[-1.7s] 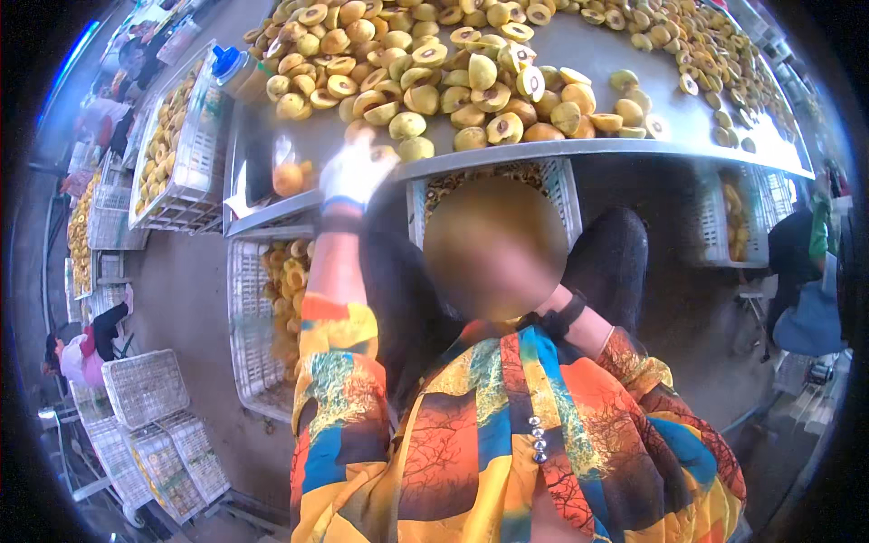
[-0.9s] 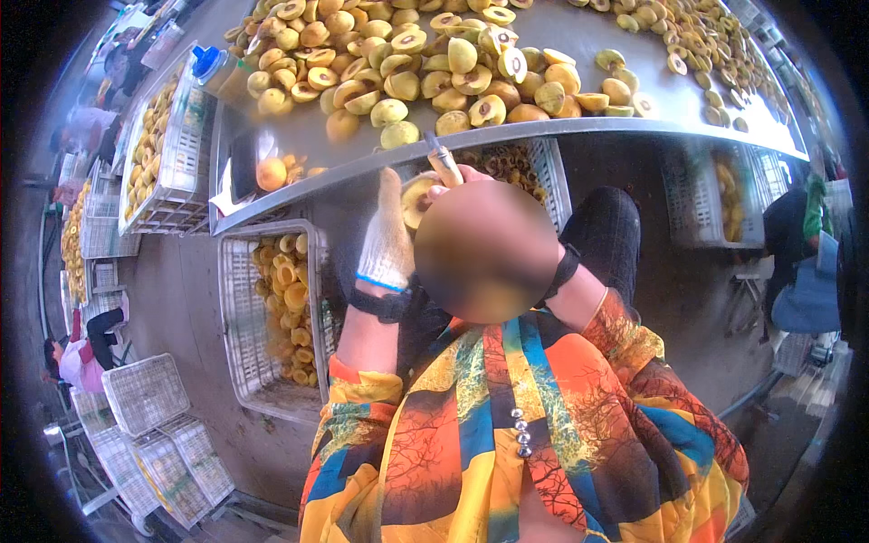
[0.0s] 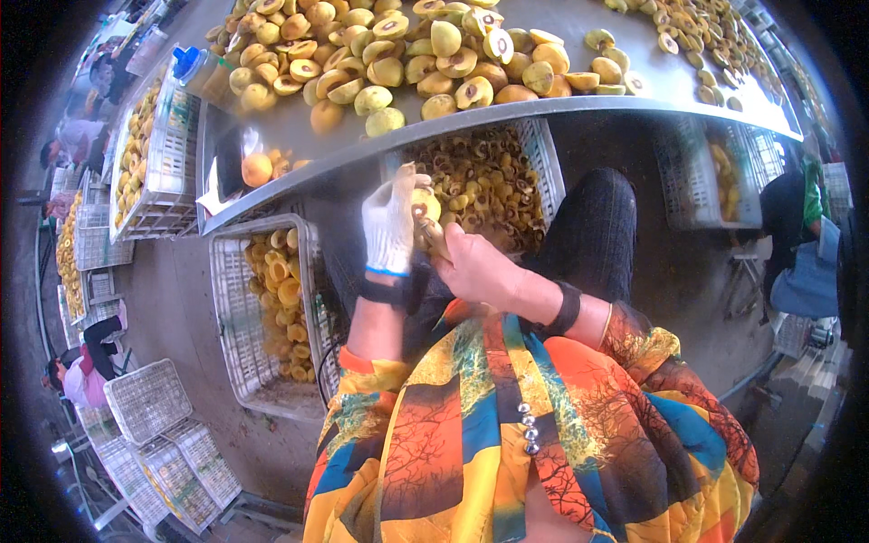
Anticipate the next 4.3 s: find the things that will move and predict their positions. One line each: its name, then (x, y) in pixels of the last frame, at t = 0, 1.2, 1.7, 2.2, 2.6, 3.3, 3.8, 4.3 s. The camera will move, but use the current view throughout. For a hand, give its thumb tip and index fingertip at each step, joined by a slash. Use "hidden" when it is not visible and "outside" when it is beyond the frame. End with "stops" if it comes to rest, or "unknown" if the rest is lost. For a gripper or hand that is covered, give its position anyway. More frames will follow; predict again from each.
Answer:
wooden-handled pitting tool: (436, 239) (422, 234) (430, 245) hidden hidden hidden (539, 182) (482, 150)
yellow peach half: (425, 206) (413, 208) (426, 215) (311, 244) hidden hidden hidden hidden
greenish-yellow peach half: (373, 100) (373, 100) (373, 100) (373, 100) (373, 100) (373, 100) (458, 81) (443, 166)
left hand: (406, 169)/(423, 181) (381, 173)/(411, 184) (410, 180)/(425, 192) (286, 218)/(300, 218) (379, 120)/(353, 113) (400, 101)/(382, 92) (472, 86)/(447, 68) (392, 157)/(417, 130)
right hand: (437, 260)/(451, 247) (421, 272)/(427, 267) (429, 278)/(433, 277) (434, 260)/(434, 249) (463, 228)/(477, 217) (438, 198)/(452, 186) (521, 198)/(536, 182) (467, 161)/(453, 168)

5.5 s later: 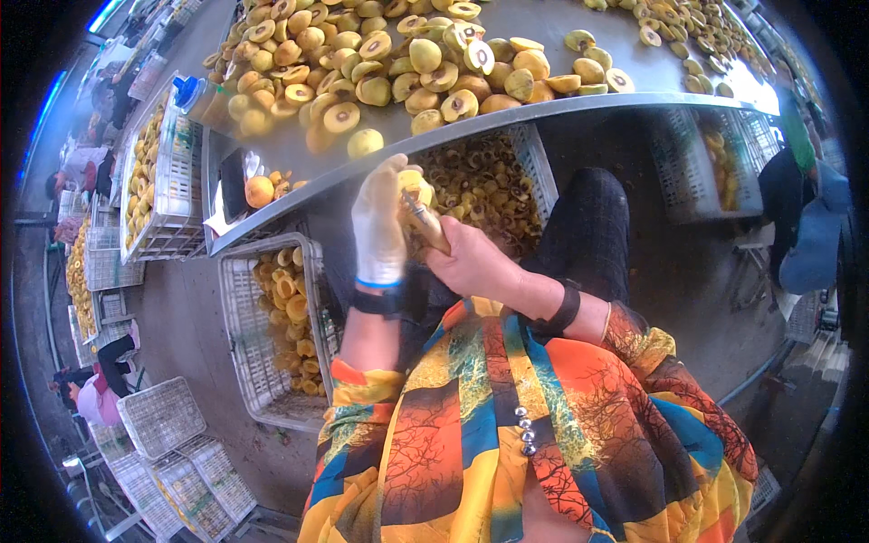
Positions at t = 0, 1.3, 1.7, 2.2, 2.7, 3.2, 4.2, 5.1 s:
wooden-handled pitting tool: (426, 224) (430, 226) (425, 241) (450, 199) (433, 210) (423, 232) (390, 268) (306, 296)
greenish-yellow peach half: (413, 190) (250, 289) hidden hidden hidden hidden hidden hidden
greenish-yellow peach half: (365, 144) (365, 144) (365, 144) (361, 144) (412, 182) (414, 191) (268, 285) hidden
left hand: (374, 168)/(404, 163) (251, 271)/(249, 269) (357, 124)/(338, 119) (325, 122)/(363, 120) (366, 155)/(410, 156) (385, 169)/(400, 168) (253, 263)/(256, 263) (257, 292)/(303, 251)
right hand: (427, 251)/(441, 242) (430, 253)/(435, 238) (440, 266)/(444, 252) (445, 221)/(463, 212) (441, 235)/(456, 224) (429, 256)/(439, 244) (411, 297)/(414, 280) (470, 315)/(468, 268)

